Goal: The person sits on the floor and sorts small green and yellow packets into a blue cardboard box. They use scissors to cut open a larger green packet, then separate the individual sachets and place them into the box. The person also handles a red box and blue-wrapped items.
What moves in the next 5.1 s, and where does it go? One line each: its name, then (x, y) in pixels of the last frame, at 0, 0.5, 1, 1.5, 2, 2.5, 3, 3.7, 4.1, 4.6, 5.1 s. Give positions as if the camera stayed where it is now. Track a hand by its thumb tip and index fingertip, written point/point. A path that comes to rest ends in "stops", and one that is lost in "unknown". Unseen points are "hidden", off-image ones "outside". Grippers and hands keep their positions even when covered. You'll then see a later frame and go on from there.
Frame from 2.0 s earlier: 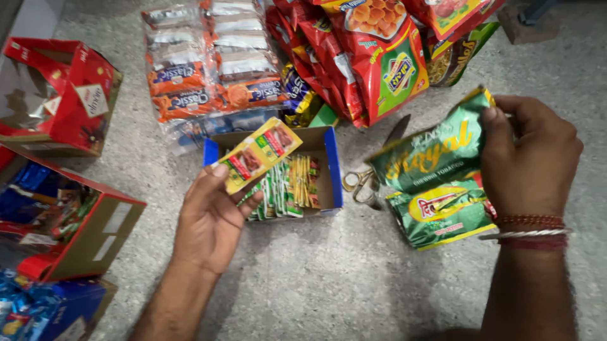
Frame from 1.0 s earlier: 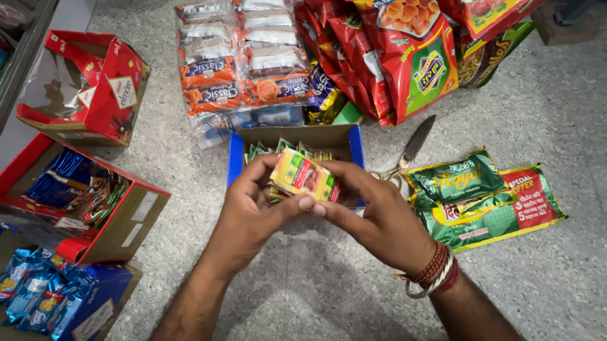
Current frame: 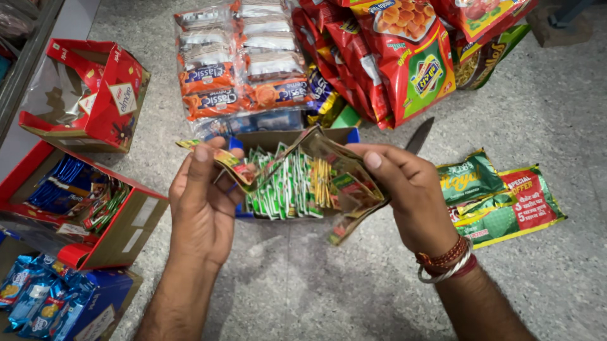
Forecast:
strip of yellow sachets: (318, 170) (331, 199) (328, 195) (318, 231) (324, 243) (284, 238) (302, 201) (311, 205) (317, 203) (304, 199) (295, 208)
left hand: (199, 150)/(218, 144) (305, 198)/(303, 176) (326, 220)/(316, 187) (217, 215)/(218, 213) (283, 267)/(282, 265) (226, 184)/(243, 183) (264, 168)/(258, 153) (287, 183)/(281, 162) (284, 178)/(316, 181) (280, 174)/(277, 150) (259, 164)/(281, 150)
right hand: (374, 157)/(349, 154) (350, 173)/(326, 171) (352, 172)/(328, 163) (352, 229)/(332, 233) (324, 255)/(295, 230) (312, 244)/(311, 226) (311, 213)/(298, 188) (313, 201)/(306, 190) (317, 202)/(309, 181) (310, 205)/(307, 185) (303, 214)/(301, 233)

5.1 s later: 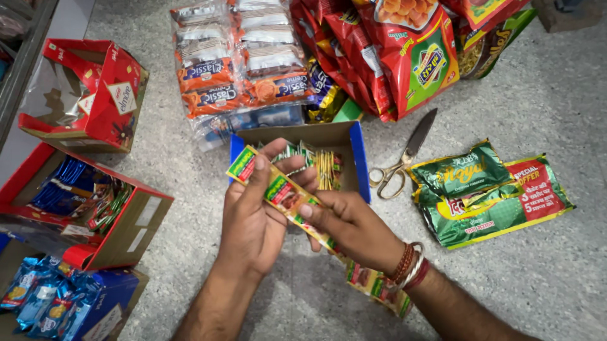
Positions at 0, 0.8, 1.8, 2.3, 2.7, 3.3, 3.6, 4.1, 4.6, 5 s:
strip of yellow sachets: (296, 204) (363, 246) (299, 201) (297, 204) (295, 207) (294, 207) (292, 208) (292, 209) (290, 210) (297, 210)
left hand: (257, 159)/(280, 144) (193, 142)/(209, 134) (269, 158)/(275, 143) (259, 157)/(275, 150) (257, 159)/(271, 154) (259, 162)/(273, 157) (257, 163)/(268, 158) (255, 164)/(265, 158) (252, 166)/(261, 160) (259, 163)/(273, 158)
right hand: (305, 209)/(303, 228) (338, 175)/(334, 191) (307, 202)/(302, 208) (306, 205)/(299, 214) (304, 208)/(294, 207) (301, 208)/(292, 211) (300, 209)/(296, 215) (297, 208)/(299, 222) (293, 210)/(292, 218) (296, 220)/(291, 221)

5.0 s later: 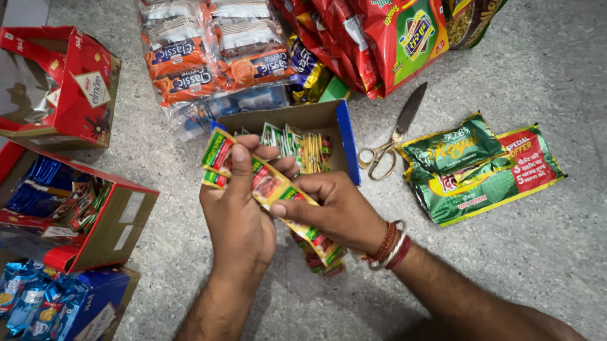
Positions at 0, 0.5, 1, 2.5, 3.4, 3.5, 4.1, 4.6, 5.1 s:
strip of yellow sachets: (280, 197) (281, 200) (303, 194) (299, 194) (291, 196) (290, 195) (306, 194) (292, 192) (289, 187)
left hand: (235, 149)/(251, 143) (235, 155)/(250, 148) (209, 143)/(221, 128) (282, 155)/(288, 147) (272, 156)/(278, 149) (272, 158)/(278, 148) (285, 157)/(294, 146) (279, 158)/(285, 148) (280, 157)/(285, 151)
right hand: (279, 208)/(275, 208) (282, 206)/(287, 220) (301, 193)/(302, 205) (295, 189)/(291, 197) (289, 192)/(288, 200) (288, 193)/(288, 198) (294, 202)/(286, 200) (292, 198)/(295, 209) (291, 197)/(293, 193)

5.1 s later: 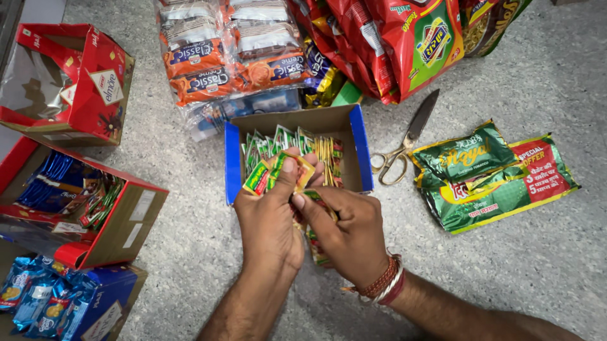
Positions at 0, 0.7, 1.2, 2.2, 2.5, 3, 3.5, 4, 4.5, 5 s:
strip of yellow sachets: (298, 189) (257, 183) (333, 201) (352, 200) (316, 179) (294, 187) (327, 224) (337, 199) (301, 181) (289, 187)
left hand: (289, 160)/(294, 153) (248, 144)/(252, 135) (304, 165)/(294, 152) (347, 185)/(342, 182) (289, 152)/(288, 161) (263, 144)/(275, 132) (193, 129)/(204, 121) (344, 185)/(341, 176) (272, 141)/(275, 129) (255, 141)/(272, 131)
right hand: (300, 199)/(302, 195) (280, 244)/(280, 230) (323, 172)/(315, 178) (344, 150)/(335, 151) (320, 177)/(306, 185) (301, 191)/(295, 212) (314, 184)/(303, 196) (349, 145)/(341, 164) (307, 188)/(293, 192) (304, 190)/(289, 205)

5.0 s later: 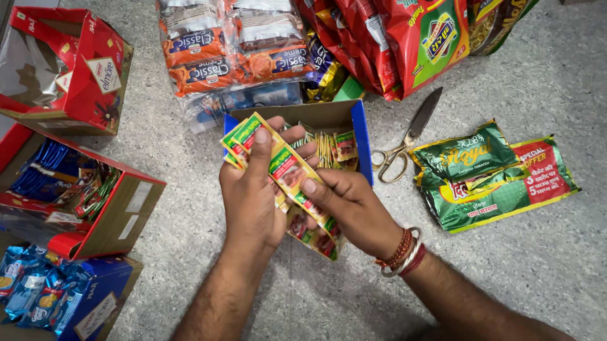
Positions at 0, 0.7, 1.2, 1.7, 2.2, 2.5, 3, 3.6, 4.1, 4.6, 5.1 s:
strip of yellow sachets: (292, 180) (329, 203) (334, 209) (364, 236) (315, 227) (350, 226) (352, 219) (350, 216) (346, 216) (335, 197) (323, 204)
left hand: (259, 132)/(276, 123) (234, 124)/(248, 119) (345, 181)/(341, 179) (355, 231)/(346, 215) (344, 246)/(347, 235) (342, 227)/(338, 209) (344, 219)/(336, 205) (330, 219)/(334, 210) (328, 199)/(322, 188) (284, 198)/(278, 194) (280, 216)/(279, 196)
right hand: (307, 184)/(291, 198) (330, 164)/(316, 176) (354, 147)/(340, 159) (359, 134)/(349, 145) (362, 135)/(353, 144) (358, 136)/(349, 144) (333, 158)/(329, 156) (338, 153)/(333, 153) (340, 194)/(338, 189) (378, 189)/(371, 171) (384, 188)/(365, 138)

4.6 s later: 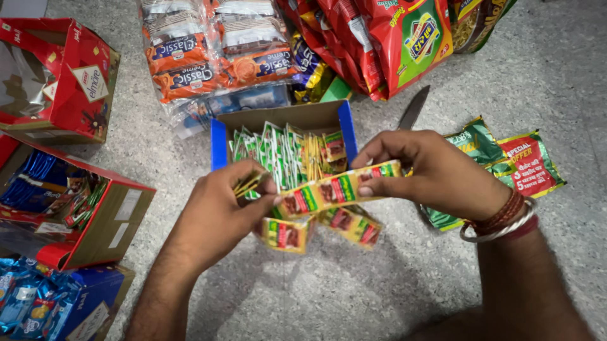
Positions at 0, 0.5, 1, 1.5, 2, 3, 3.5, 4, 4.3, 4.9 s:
strip of yellow sachets: (322, 199) (311, 207) (327, 208) (293, 189) (277, 188) (314, 205) (292, 188) (304, 188) (277, 159) (290, 182)
left hand: (273, 201)/(266, 198) (270, 220)/(268, 201) (331, 226)/(319, 216) (275, 156)/(275, 154) (245, 150)/(259, 147) (277, 151)/(278, 160) (283, 156)/(286, 159) (237, 141)/(241, 147) (200, 127)/(201, 125) (271, 162)/(249, 135)
right hand: (363, 189)/(357, 172) (368, 188)/(349, 140) (331, 191)/(323, 129) (298, 190)/(292, 192) (289, 203)/(281, 218) (320, 169)/(314, 182) (308, 188)/(302, 185) (330, 177)/(301, 186) (333, 174)/(311, 170) (296, 201)/(283, 194)

